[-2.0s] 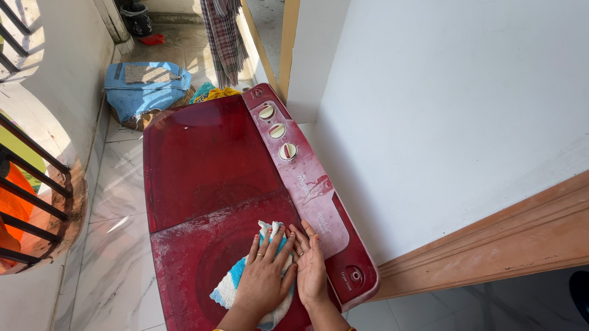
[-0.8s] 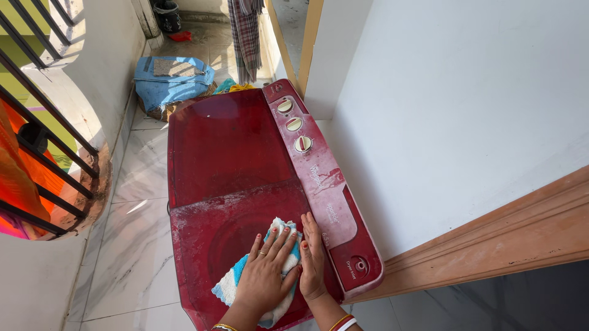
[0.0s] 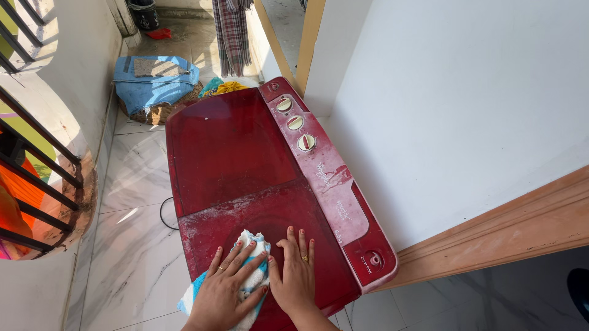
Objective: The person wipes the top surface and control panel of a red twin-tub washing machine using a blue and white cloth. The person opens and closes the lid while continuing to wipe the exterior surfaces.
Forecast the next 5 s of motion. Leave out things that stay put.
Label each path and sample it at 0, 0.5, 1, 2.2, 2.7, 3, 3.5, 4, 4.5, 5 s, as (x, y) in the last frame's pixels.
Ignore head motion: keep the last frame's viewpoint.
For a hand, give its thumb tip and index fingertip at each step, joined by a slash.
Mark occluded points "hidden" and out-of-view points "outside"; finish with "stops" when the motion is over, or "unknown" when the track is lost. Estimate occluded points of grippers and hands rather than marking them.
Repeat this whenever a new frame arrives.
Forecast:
blue and white cloth: (228, 283) (219, 253) (221, 192) (242, 120) (246, 106) (271, 99) (246, 116) (205, 113) (211, 145) (197, 141)
left hand: (265, 289)/(264, 252) (253, 253)/(257, 218) (248, 190)/(252, 168) (263, 121)/(264, 104) (266, 104)/(269, 89) (285, 102)/(296, 92) (264, 121)/(272, 108) (223, 115)/(229, 101) (230, 152)/(242, 137) (211, 153)/(226, 134)
right hand: (272, 254)/(279, 243) (267, 222)/(278, 203) (269, 197)/(281, 179) (252, 155)/(275, 148) (252, 135)/(274, 128) (254, 133)/(275, 126) (257, 138)/(275, 131) (231, 152)/(251, 142) (230, 164)/(244, 152) (235, 169)/(248, 155)

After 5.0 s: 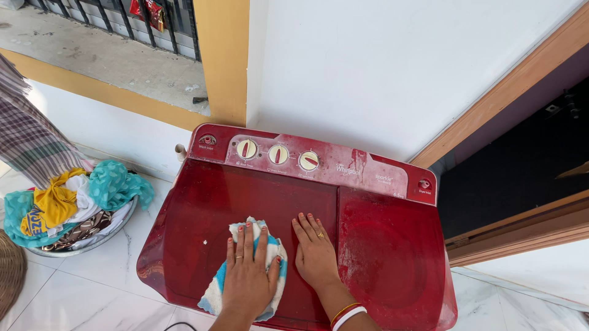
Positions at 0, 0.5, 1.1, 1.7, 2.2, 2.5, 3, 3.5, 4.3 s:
blue and white cloth: (247, 271) (204, 265) (330, 284) (387, 277) (375, 229) (352, 174) (412, 182) (417, 177) (373, 160)
left hand: (277, 260)/(261, 230) (234, 254)/(224, 223) (362, 294)/(365, 258) (418, 288)/(412, 252) (397, 223)/(391, 195) (372, 172)/(370, 146) (436, 193)/(445, 168) (441, 178)/(446, 155) (393, 159)/(398, 137)
right hand: (302, 244)/(294, 221) (357, 270)/(365, 248) (378, 268)/(378, 246) (423, 257)/(421, 242) (403, 227)/(408, 207) (402, 210)/(407, 192) (437, 193)/(441, 184) (437, 195)/(441, 185) (405, 197)/(419, 179)

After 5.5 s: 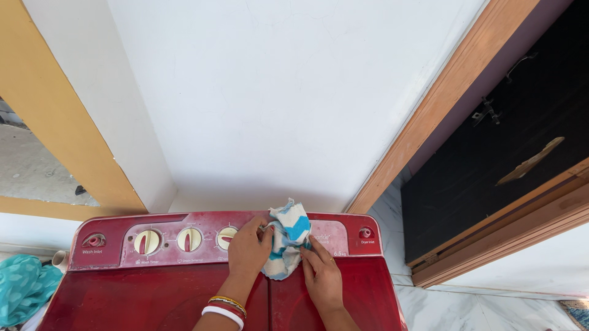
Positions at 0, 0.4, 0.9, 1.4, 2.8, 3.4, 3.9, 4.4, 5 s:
blue and white cloth: (286, 239) (253, 240) (266, 237) (210, 236) (160, 222) (93, 266) (100, 247) (104, 268) (113, 308)
left hand: (270, 229)/(266, 226) (257, 228)/(251, 205) (291, 241)/(301, 220) (230, 252)/(217, 225) (172, 242)/(173, 213) (123, 275)/(114, 248) (129, 240)/(126, 215) (140, 263)/(127, 239) (149, 304)/(131, 277)
right hand: (304, 259)/(301, 248) (303, 259)/(302, 251) (306, 255)/(304, 246) (300, 258)/(302, 246) (226, 277)/(243, 246) (190, 312)/(202, 276) (193, 312)/(202, 275) (188, 317)/(198, 281) (225, 308)/(225, 279)

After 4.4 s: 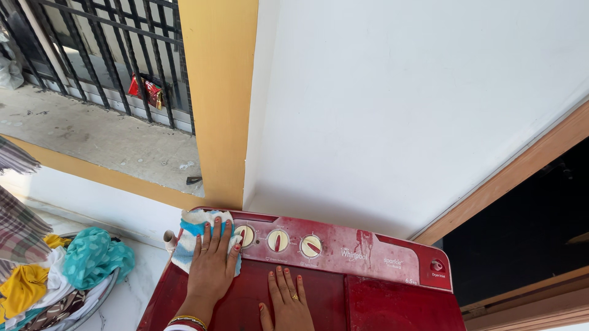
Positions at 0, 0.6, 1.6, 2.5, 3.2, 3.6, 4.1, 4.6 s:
blue and white cloth: (208, 243) (208, 280) (307, 281) (305, 305) (320, 304) (327, 315) outside outside
small red washing machine dryer lid: (404, 311) (404, 311) (417, 315) (393, 319) outside stops
left hand: (236, 245)/(227, 222) (238, 283)/(224, 256) (330, 301)/(333, 272) (323, 302)/(321, 282) (353, 301)/(344, 280) (359, 325)/(356, 295) outside outside
right hand: (263, 305)/(275, 273) (302, 303)/(306, 276) (357, 290)/(372, 264) (423, 306)/(456, 301) (418, 309)/(432, 292) (387, 315)/(401, 289) (386, 319)/(397, 292) outside

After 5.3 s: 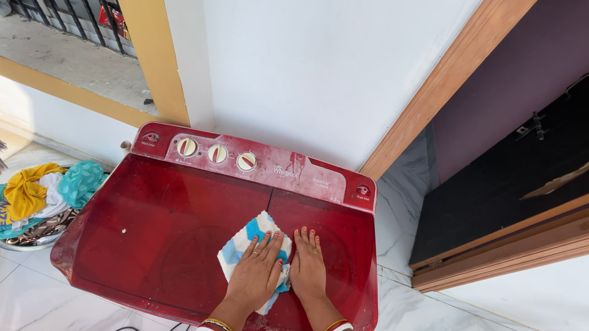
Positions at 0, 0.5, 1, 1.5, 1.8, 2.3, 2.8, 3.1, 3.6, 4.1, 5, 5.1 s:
blue and white cloth: (256, 258) (276, 232) (301, 217) (337, 215) (306, 204) (311, 171) (320, 187) (316, 188) (289, 227) (326, 274) (204, 304) (195, 298)
left hand: (280, 262)/(280, 236) (304, 233)/(296, 210) (327, 226)/(325, 204) (356, 227)/(358, 202) (331, 214)/(331, 201) (335, 179)/(330, 154) (342, 199)/(342, 175) (342, 197)/(335, 170) (314, 220)/(297, 197) (349, 272)/(348, 250) (236, 281)/(214, 259) (225, 276)/(205, 255)
right hand: (298, 250)/(296, 230) (351, 238)/(356, 220) (349, 233)/(352, 217) (357, 228)/(361, 213) (340, 225)/(349, 208) (360, 211)/(369, 199) (391, 205)/(395, 195) (381, 202)/(382, 189) (370, 204)/(360, 191) (363, 208)/(344, 208) (282, 285)/(279, 256) (268, 288)/(265, 258)

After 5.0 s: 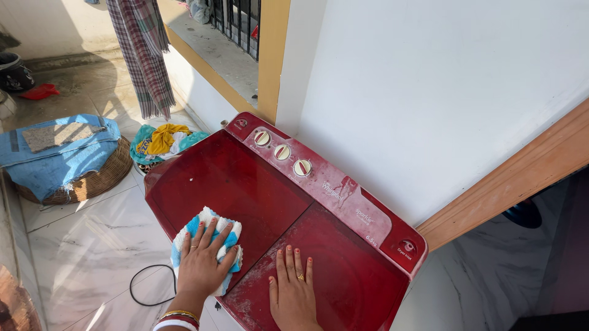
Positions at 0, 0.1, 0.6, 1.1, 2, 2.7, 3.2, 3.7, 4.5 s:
blue and white cloth: (206, 250) (203, 243) (186, 217) (215, 229) (185, 188) (201, 154) (241, 155) (230, 157) (251, 176)
left hand: (237, 248)/(232, 222) (232, 240)/(228, 216) (211, 214)/(209, 194) (243, 238)/(245, 213) (211, 194)/(214, 172) (215, 165)/(229, 149) (255, 164)/(265, 149) (245, 167)/(256, 152) (270, 188)/(279, 168)
right hand: (273, 277)/(283, 252) (259, 272)/(270, 245) (256, 238)/(264, 218) (264, 209)/(273, 191) (267, 196)/(278, 181) (240, 179)/(254, 170) (241, 181)/(257, 174) (244, 174)/(261, 168) (283, 213)/(300, 202)

